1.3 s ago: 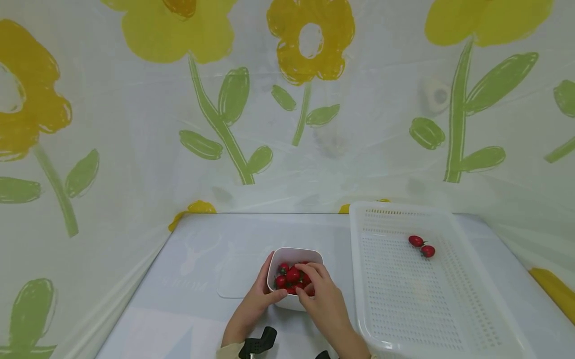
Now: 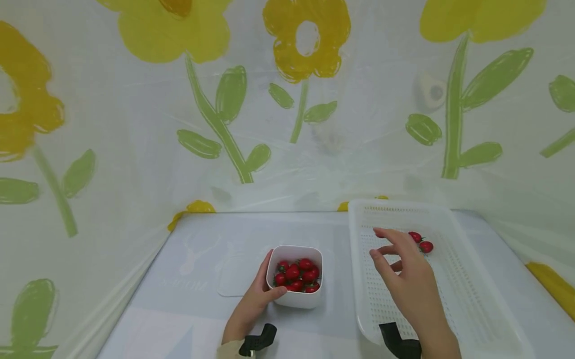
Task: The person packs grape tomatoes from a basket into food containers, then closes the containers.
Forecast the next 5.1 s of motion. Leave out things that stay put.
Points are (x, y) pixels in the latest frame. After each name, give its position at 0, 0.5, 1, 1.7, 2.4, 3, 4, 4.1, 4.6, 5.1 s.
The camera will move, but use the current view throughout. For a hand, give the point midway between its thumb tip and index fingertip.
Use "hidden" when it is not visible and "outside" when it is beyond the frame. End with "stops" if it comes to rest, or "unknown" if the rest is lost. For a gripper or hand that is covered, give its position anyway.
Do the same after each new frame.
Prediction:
red grape tomato: (426, 246) (426, 246) (426, 246) (426, 246) (417, 252) (413, 247) (387, 254) (383, 256) (349, 266) (322, 270)
right hand: (373, 242) (397, 224) (416, 227) (415, 247) (413, 262) (408, 257) (385, 258) (381, 259) (349, 268) (323, 270)

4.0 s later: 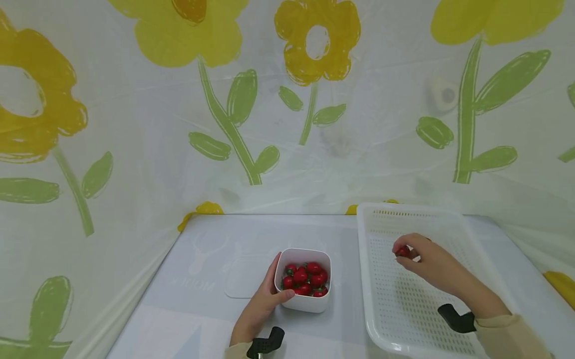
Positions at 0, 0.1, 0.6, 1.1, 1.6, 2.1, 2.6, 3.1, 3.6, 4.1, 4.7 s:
red grape tomato: (402, 251) (399, 253) (369, 260) (343, 264) (322, 260) (312, 267) (306, 276) (310, 277) hidden hidden hidden
right hand: (395, 259) (392, 259) (360, 268) (335, 270) (315, 265) (305, 273) (299, 281) (300, 279) (308, 270) (341, 253) (378, 230)

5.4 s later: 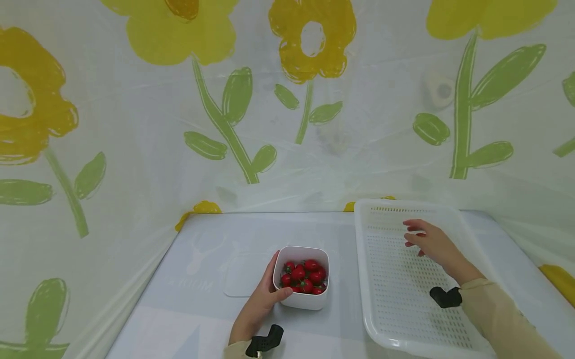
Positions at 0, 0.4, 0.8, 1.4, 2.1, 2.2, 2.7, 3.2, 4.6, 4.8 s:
red grape tomato: (423, 238) (423, 238) (422, 238) (415, 248) (401, 236) (398, 236) (377, 240) (350, 252) (303, 274) (302, 276)
right hand: (404, 229) (415, 235) (417, 239) (411, 255) (395, 239) (392, 239) (374, 244) (347, 254) (298, 277) (296, 280)

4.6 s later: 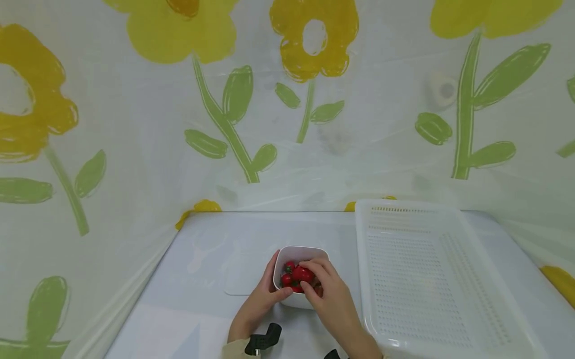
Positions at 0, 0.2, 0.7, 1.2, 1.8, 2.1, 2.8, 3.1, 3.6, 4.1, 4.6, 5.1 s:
translucent plastic container lid: (249, 274) (249, 274) (249, 274) (249, 274) (249, 274) (247, 276) (250, 266) (272, 252) (297, 246) (304, 252) (303, 255) (306, 257)
left hand: (282, 268) (282, 268) (265, 256) (228, 257) (227, 272) (224, 272) (222, 250) (237, 242) (267, 238) (282, 245) stops
right hand: (299, 277) (296, 279) (291, 284) (258, 314) (253, 302) (252, 297) (270, 270) (296, 254) (321, 240) (319, 246) (316, 249) (317, 252)

